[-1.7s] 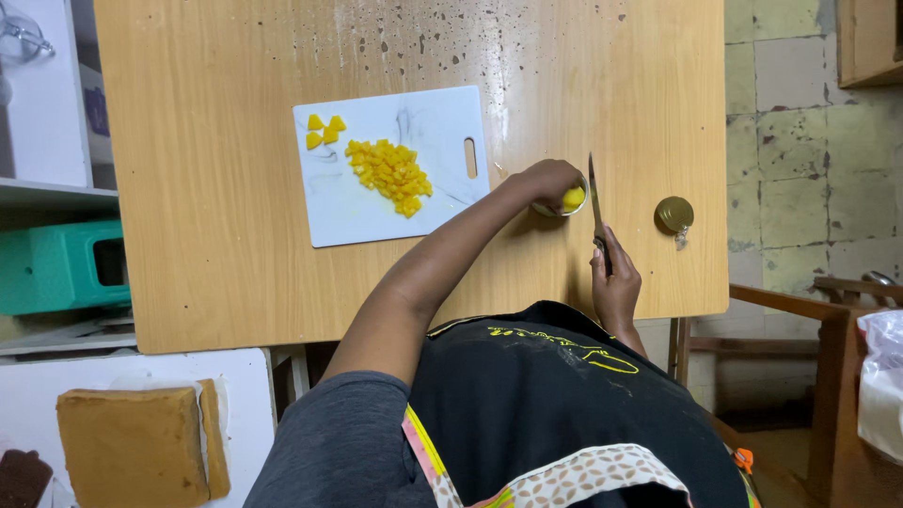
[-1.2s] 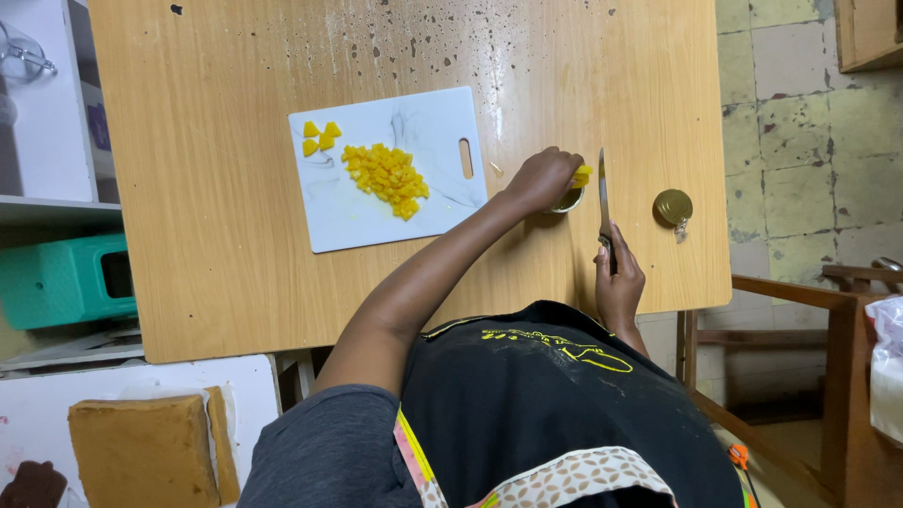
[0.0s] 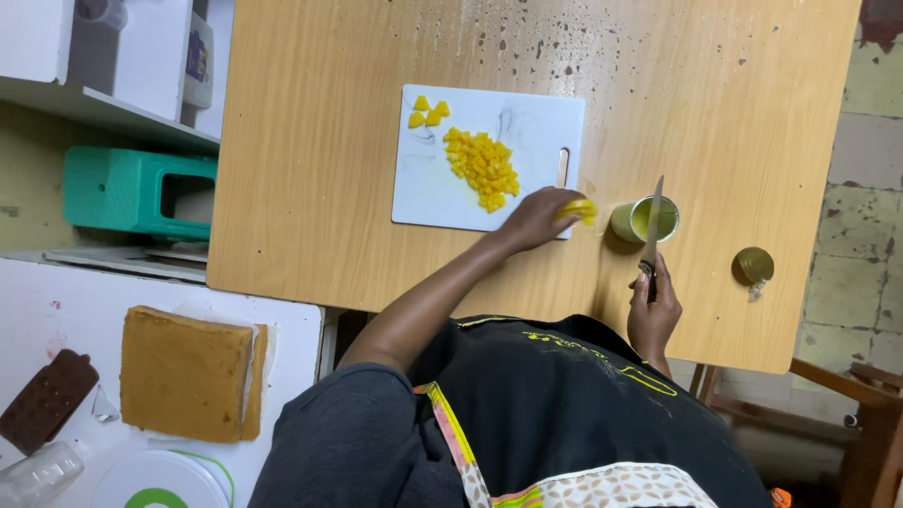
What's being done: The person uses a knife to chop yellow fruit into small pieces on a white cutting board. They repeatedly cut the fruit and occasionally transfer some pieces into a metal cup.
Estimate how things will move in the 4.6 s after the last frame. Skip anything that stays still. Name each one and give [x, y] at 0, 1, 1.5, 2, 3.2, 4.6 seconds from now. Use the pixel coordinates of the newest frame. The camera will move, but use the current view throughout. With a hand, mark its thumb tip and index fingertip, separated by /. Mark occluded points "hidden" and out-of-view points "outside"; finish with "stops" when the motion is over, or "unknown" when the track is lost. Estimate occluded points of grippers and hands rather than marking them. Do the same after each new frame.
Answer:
kitchen knife: [652, 237] [428, 188] [462, 212] [461, 177] [425, 209] [425, 211]
yellow pineapple slice: [578, 210] [427, 184] [432, 183] [424, 191] [407, 198] [432, 198]
left hand: [579, 218]/[585, 198] [419, 207]/[431, 199] [424, 208]/[430, 200] [421, 200]/[420, 184] [403, 210]/[409, 190] [433, 212]/[437, 194]
right hand: [647, 277]/[657, 253] [466, 210]/[438, 190] [496, 242]/[473, 218] [483, 202]/[470, 180] [451, 234]/[434, 210] [459, 225]/[436, 210]

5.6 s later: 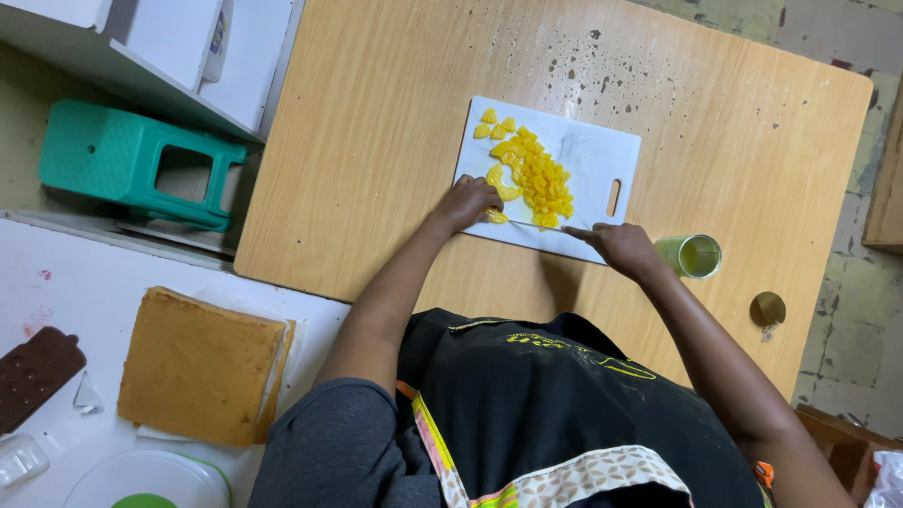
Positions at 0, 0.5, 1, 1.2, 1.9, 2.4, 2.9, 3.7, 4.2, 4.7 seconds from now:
kitchen knife: [550, 229] [524, 235] [517, 237] [513, 236] stops
left hand: [489, 221]/[500, 211] [498, 217]/[498, 204] [498, 220]/[497, 205] [490, 230]/[494, 208] [481, 224]/[487, 212] stops
right hand: [594, 240]/[572, 232] [538, 278]/[532, 246] [544, 274]/[525, 240] [543, 282]/[521, 246] [531, 272]/[516, 240] [529, 270]/[515, 239] [527, 270]/[513, 240] [530, 284]/[510, 251] stops

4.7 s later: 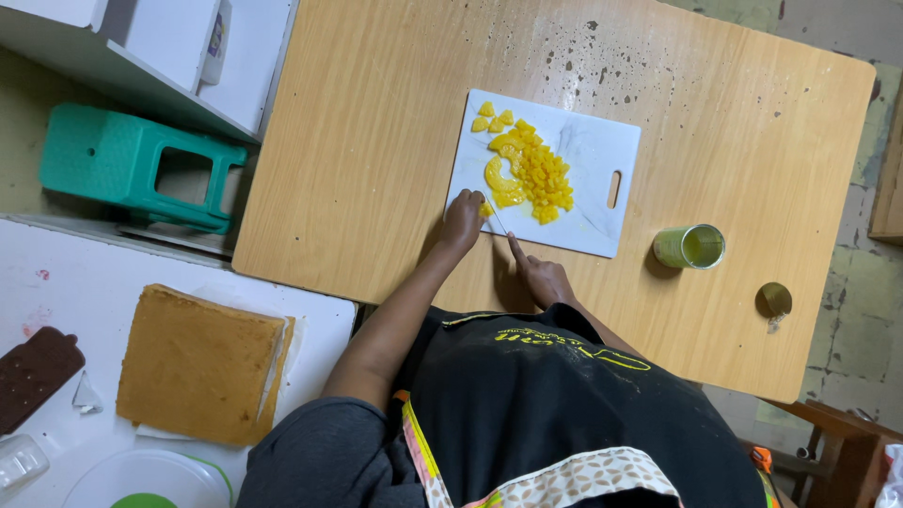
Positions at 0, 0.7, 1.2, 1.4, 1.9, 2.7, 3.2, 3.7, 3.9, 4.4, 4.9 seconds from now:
kitchen knife: [504, 229] [499, 233] [496, 231] [496, 229] [512, 242] [514, 221] [494, 210] [493, 210] [500, 213] [512, 219] [532, 221]
yellow pineapple slice: [485, 209] [483, 212] [482, 211] [482, 212] [504, 206] hidden hidden hidden hidden hidden hidden
yellow pineapple half ring: [495, 175] [495, 175] [495, 175] [495, 175] [502, 178] [480, 199] [476, 198] [477, 199] [481, 201] [487, 205] [484, 198]
left hand: [483, 220]/[482, 203] [481, 218]/[479, 206] [481, 217]/[478, 207] [481, 216]/[478, 206] [496, 190]/[504, 181] [466, 203]/[483, 193] [466, 200]/[484, 185] [479, 183]/[479, 187] [473, 203]/[479, 193] [478, 214]/[487, 201] [483, 211]/[484, 192]
right hand: [527, 270]/[509, 236] [518, 269]/[506, 239] [519, 273]/[502, 242] [520, 269]/[503, 238] [536, 283]/[521, 253] [535, 256]/[520, 229] [505, 231]/[496, 208] [521, 240]/[503, 218] [531, 235]/[513, 215] [551, 243]/[527, 224] [560, 258]/[548, 227]

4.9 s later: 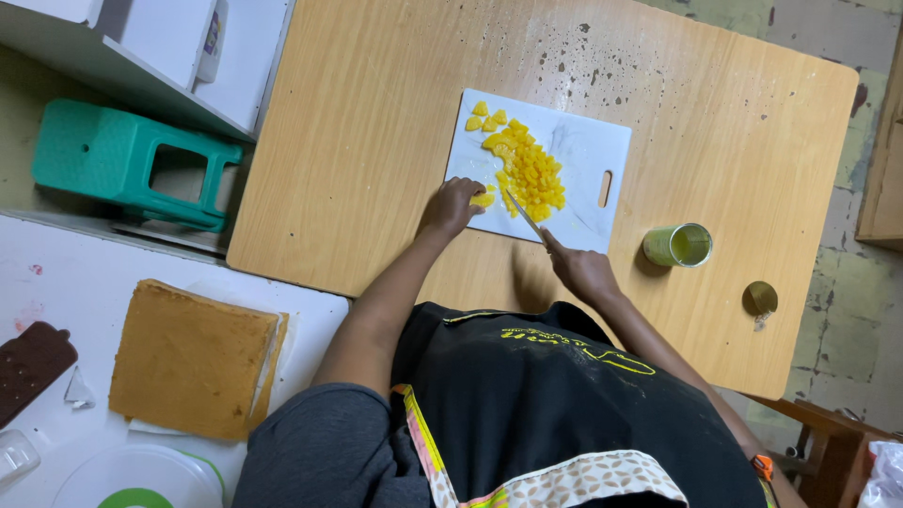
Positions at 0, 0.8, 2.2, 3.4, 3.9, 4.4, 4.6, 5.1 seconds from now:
kitchen knife: [531, 222] [513, 234] [503, 227] stops
right hand: [557, 258]/[546, 228] [536, 267]/[518, 231] [525, 263]/[511, 231] [527, 270]/[507, 233] stops

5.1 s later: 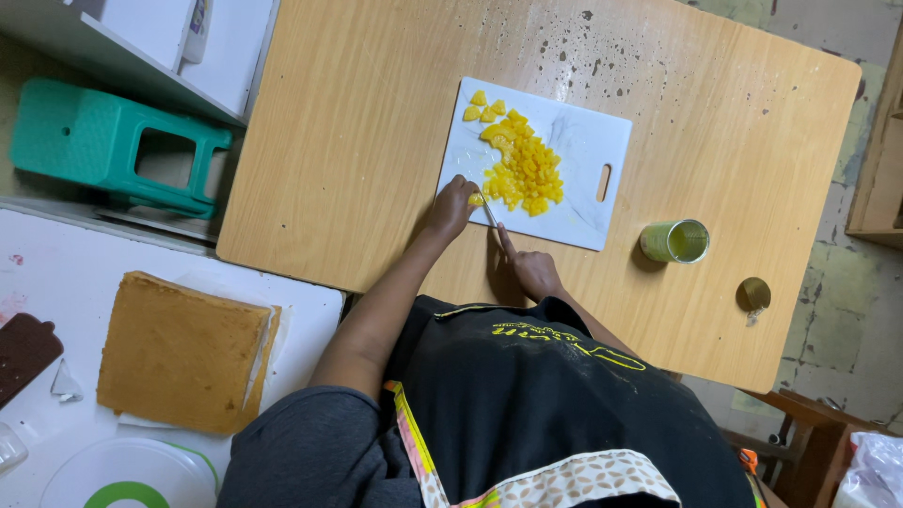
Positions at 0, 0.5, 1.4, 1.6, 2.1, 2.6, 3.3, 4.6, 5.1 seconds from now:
yellow pineapple piece: [492, 134] [492, 134] [492, 134] [492, 134] [492, 134] [492, 134] [504, 124] [469, 187] [472, 195]
left hand: [474, 206]/[476, 193] [478, 207]/[475, 195] [474, 205]/[477, 188] [475, 205]/[473, 198] [472, 203]/[469, 197] [475, 197]/[471, 191] [498, 134]/[505, 123] [456, 192]/[480, 166] [470, 193]/[475, 191]
right hand: [521, 263]/[500, 227] [515, 262]/[498, 227] [520, 263]/[501, 227] [518, 267]/[497, 232] [516, 263]/[495, 228] [515, 262]/[502, 228] [523, 260]/[516, 224] [518, 240]/[498, 213] [502, 249]/[487, 217]

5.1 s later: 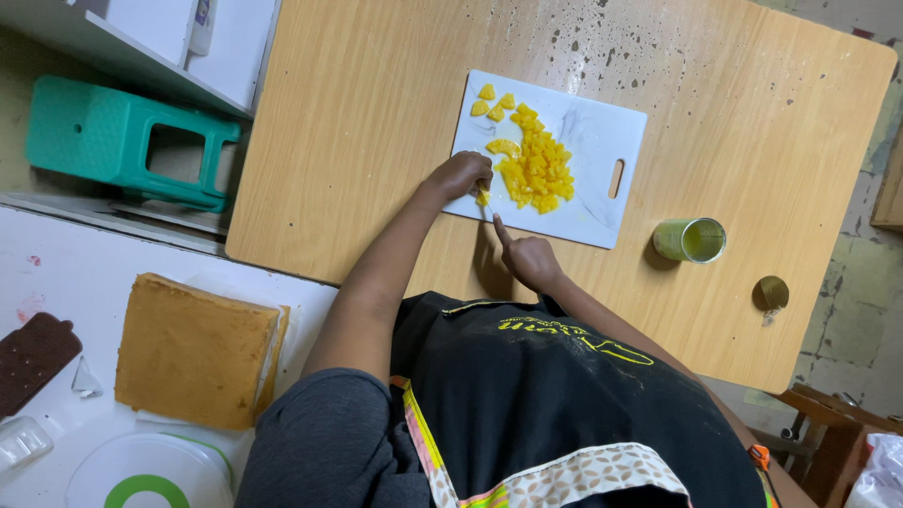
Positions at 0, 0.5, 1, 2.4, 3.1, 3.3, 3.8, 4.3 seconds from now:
kitchen knife: [494, 213] [518, 222] [511, 220] [497, 218] stops
right hand: [511, 250]/[496, 218] [536, 270]/[527, 235] [530, 266]/[518, 229] [529, 262]/[506, 227] [528, 263]/[505, 229] [527, 257]/[508, 223] stops

